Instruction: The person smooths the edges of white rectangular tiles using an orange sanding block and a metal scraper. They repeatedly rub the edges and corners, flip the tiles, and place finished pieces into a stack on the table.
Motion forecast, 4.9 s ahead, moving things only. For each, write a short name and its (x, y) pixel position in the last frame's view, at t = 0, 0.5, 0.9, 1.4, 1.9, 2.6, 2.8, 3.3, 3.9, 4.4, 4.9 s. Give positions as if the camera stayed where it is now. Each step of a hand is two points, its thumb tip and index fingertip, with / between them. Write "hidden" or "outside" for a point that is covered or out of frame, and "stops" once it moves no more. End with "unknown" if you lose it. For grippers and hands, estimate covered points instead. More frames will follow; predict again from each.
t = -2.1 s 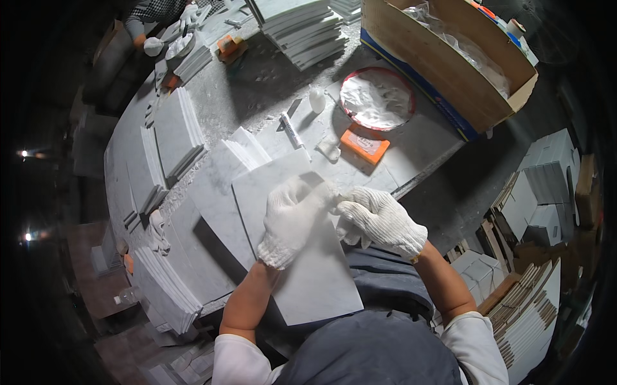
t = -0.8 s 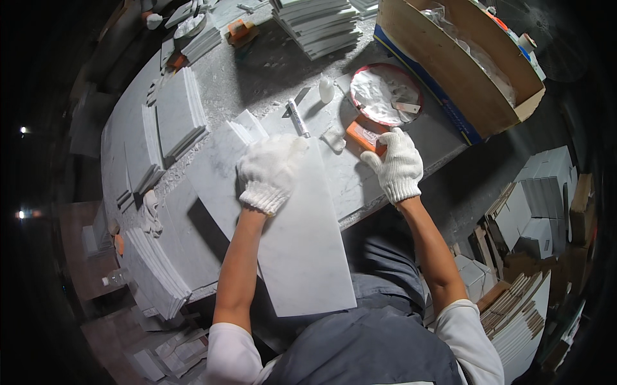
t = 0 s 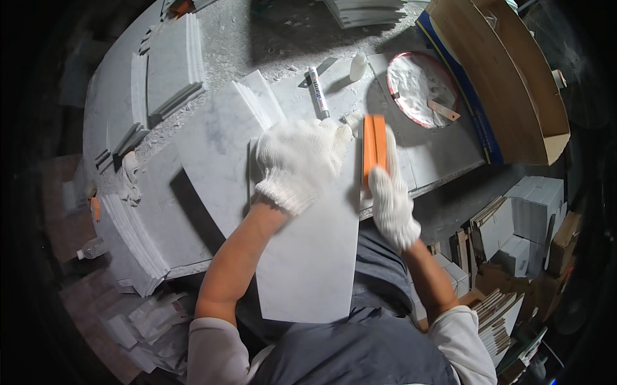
orange sanding block: (374, 151) (375, 193) (376, 182) (377, 155) (374, 173) (373, 161) (379, 162) (399, 170) (391, 266) (405, 204) (419, 210)
left hand: (339, 133)/(328, 138) (340, 139)/(328, 141) (341, 141)/(330, 143) (348, 136)/(329, 139) (348, 131)/(331, 139) (341, 137)/(327, 141) (337, 136)/(328, 138) (338, 133)/(328, 135) (388, 180)/(378, 168) (355, 150)/(351, 134) (360, 144)/(355, 132)
right hand: (371, 171)/(382, 139) (369, 198)/(387, 157) (366, 198)/(385, 155) (373, 187)/(392, 148) (366, 203)/(394, 155) (362, 188)/(388, 140) (372, 184)/(394, 139) (391, 188)/(404, 147) (391, 286)/(382, 241) (408, 233)/(406, 178) (412, 227)/(414, 177)

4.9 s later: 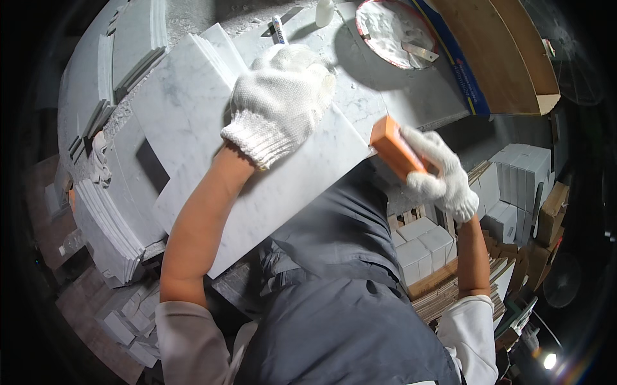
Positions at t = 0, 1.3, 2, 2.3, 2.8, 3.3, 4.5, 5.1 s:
white rectangular marble tile: (258, 175) (255, 170) (251, 171) (240, 167) (249, 166) (250, 163) (240, 157) (163, 152)
orange sanding block: (399, 150) (402, 141) (333, 160) (343, 108) (328, 137) (340, 84) (383, 102) (383, 110)
left hand: (327, 82)/(320, 72) (332, 81)/(318, 74) (283, 76)/(279, 56) (260, 62)/(249, 50) (298, 73)/(288, 78) (295, 76)/(289, 78) (277, 226)/(292, 195) (159, 253)/(123, 179)
right hand: (393, 172)/(391, 119) (380, 162)/(407, 138) (327, 202)/(351, 152) (348, 128)/(354, 98) (329, 120)/(347, 88) (335, 115)/(352, 85) (362, 135)/(378, 104) (430, 75)/(435, 72)

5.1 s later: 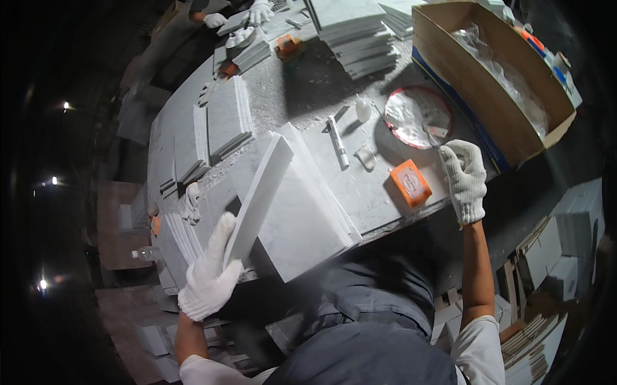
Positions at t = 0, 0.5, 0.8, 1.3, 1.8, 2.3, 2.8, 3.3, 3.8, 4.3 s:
white rectangular marble tile: (253, 207) (242, 199) (236, 186) (258, 211) (259, 203) (262, 206) (259, 205) (257, 201) (290, 191) (300, 204)
flat metal scraper blade: (437, 131) (437, 131) (435, 130) (419, 108) (287, 199) (296, 202) (296, 200) (323, 208) (408, 174) (338, 195)
left hand: (235, 266)/(224, 216) (221, 229)/(216, 196) (211, 215)/(211, 185) (229, 219)/(238, 194) (241, 211)/(241, 196) (241, 210)/(242, 194) (240, 213)/(240, 194) (248, 199)/(242, 186) (305, 152)/(305, 154) (349, 171)/(322, 175)
right hand: (442, 150)/(449, 145) (452, 132)/(463, 117) (434, 134)/(442, 125) (437, 111)/(434, 104) (314, 180)/(294, 181) (319, 186)/(304, 185) (324, 183)/(306, 184) (365, 179)/(351, 164) (423, 190)/(413, 175) (369, 199)/(340, 190)

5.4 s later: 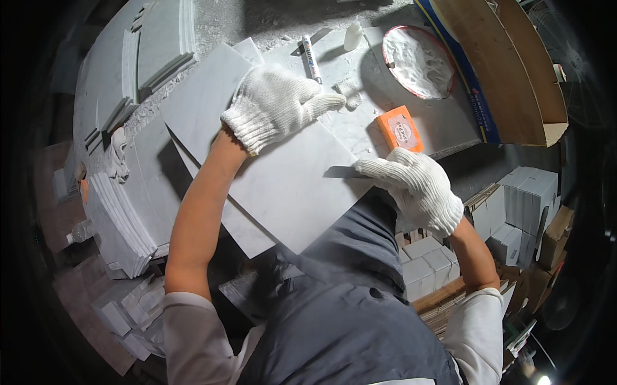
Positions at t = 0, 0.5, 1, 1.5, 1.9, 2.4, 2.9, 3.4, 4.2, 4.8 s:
white rectangular marble tile: (267, 149) (268, 148) (268, 149) (263, 150) (259, 149) (261, 151) (262, 150) (215, 139) (244, 144) (273, 168)
flat metal scraper blade: (349, 171) (345, 153) (347, 173) (342, 159) (336, 168) (333, 195) (325, 220) (367, 177) (334, 120) (342, 117)
left hand: (340, 105)/(307, 109) (335, 103)/(303, 107) (333, 101)/(311, 101) (316, 92)/(315, 94) (314, 96)/(321, 95) (313, 94)/(321, 92) (331, 98)/(296, 103) (176, 74)/(199, 65) (125, 113)/(145, 86) (227, 202)/(238, 177)
right hand: (383, 182)/(358, 164) (380, 186)/(359, 163) (388, 182)/(356, 167) (380, 179)/(355, 162) (367, 188)/(345, 169) (358, 206)/(344, 196) (358, 229)/(339, 213) (377, 213)/(367, 178) (339, 165)/(327, 125) (346, 157)/(336, 122)

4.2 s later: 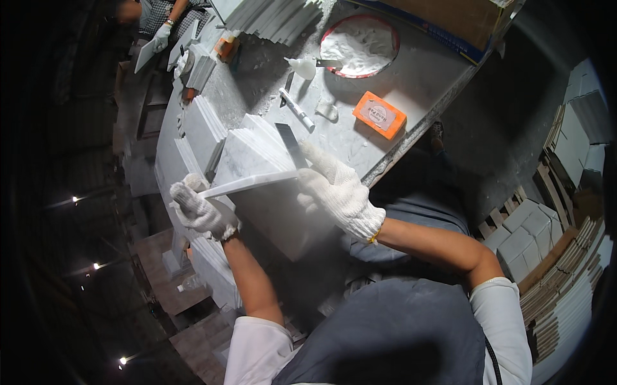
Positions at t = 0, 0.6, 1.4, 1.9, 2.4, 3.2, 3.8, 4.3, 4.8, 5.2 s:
white rectangular marble tile: (243, 185) (272, 191) (292, 183) (288, 187) (291, 187) (291, 186) (290, 187) (292, 187) (291, 189) (289, 193)
flat metal scraper blade: (290, 144) (301, 138) (338, 153) (357, 161) (358, 171) (365, 172) (367, 178) (363, 172) (396, 135) (377, 173)
left hand: (177, 191)/(189, 175) (257, 223)/(252, 204) (316, 222)/(290, 189) (351, 207)/(316, 170) (351, 209)/(321, 172) (352, 210)/(318, 172) (352, 209)/(320, 172) (352, 209)/(320, 171) (356, 209)/(321, 166) (355, 205)/(329, 164)
right hand: (299, 172)/(299, 148) (311, 163)/(308, 141) (350, 169)/(338, 154) (361, 172)/(351, 158) (364, 179)/(352, 165) (368, 183)/(361, 168) (372, 183)/(361, 172) (365, 178)/(356, 166) (401, 164)/(400, 147) (389, 200)/(395, 180)

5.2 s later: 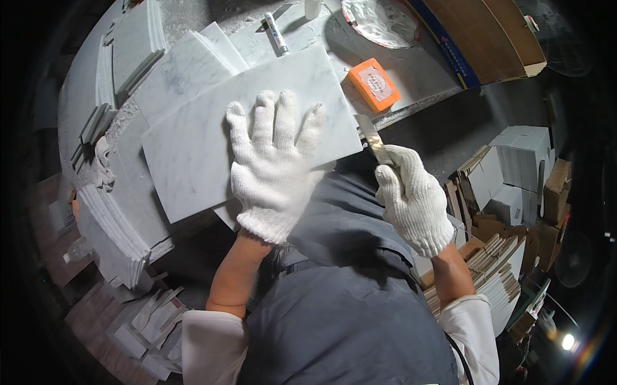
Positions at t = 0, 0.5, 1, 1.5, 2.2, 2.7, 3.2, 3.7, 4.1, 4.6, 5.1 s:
flat metal scraper blade: (372, 139) (365, 137) (370, 154) (389, 110) (379, 94) (320, 62) (358, 125) (374, 106) (305, 58) (308, 67) (302, 55)
left hand: (322, 169)/(318, 111) (324, 166)/(321, 111) (320, 168)/(321, 118) (320, 169)/(317, 116) (310, 175)/(311, 110) (312, 173)/(313, 117) (334, 164)/(317, 105) (382, 234)/(378, 190) (306, 178)/(296, 130) (316, 174)/(296, 128) (310, 175)/(300, 127)
right hand: (382, 171)/(386, 152) (372, 170)/(373, 142) (360, 176)/(354, 155) (381, 139)/(366, 131) (376, 119)/(363, 106) (331, 84)/(322, 68) (366, 138)/(349, 124) (386, 120)/(375, 107) (346, 74)/(323, 57) (335, 73)/(320, 58) (329, 66)/(313, 53)

